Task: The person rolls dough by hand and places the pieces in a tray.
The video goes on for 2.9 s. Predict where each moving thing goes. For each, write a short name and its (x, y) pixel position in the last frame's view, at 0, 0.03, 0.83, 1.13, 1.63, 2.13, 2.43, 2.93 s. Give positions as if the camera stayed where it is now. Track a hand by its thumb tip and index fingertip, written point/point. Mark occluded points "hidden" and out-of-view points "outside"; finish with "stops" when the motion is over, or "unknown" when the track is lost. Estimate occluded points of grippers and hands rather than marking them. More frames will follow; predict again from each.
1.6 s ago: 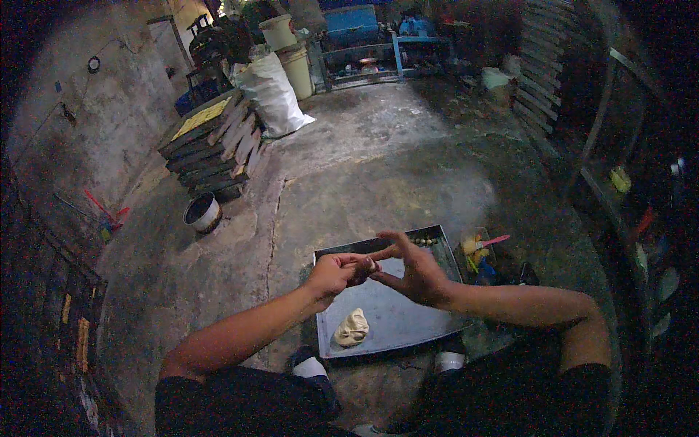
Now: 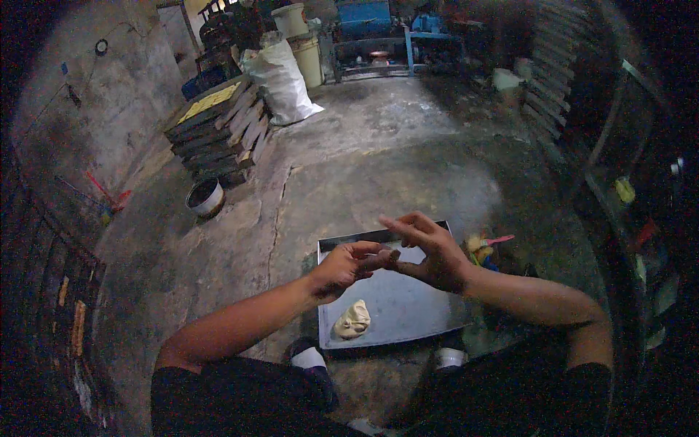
small dough piece: (391, 257) (391, 257) (383, 262) (388, 253) (393, 255) (382, 237) (394, 258) (380, 261)
left hand: (385, 257)/(392, 251) (385, 259)/(393, 252) (383, 258)/(388, 262) (381, 251)/(395, 251) (386, 252)/(395, 238) (375, 249)/(378, 237) (380, 272)/(402, 261) (377, 250)/(387, 236)
right hand: (390, 262)/(386, 240) (390, 265)/(385, 245) (393, 265)/(380, 235) (396, 262)/(381, 230) (396, 268)/(387, 229) (394, 258)/(390, 212) (393, 268)/(385, 232) (385, 278)/(380, 219)

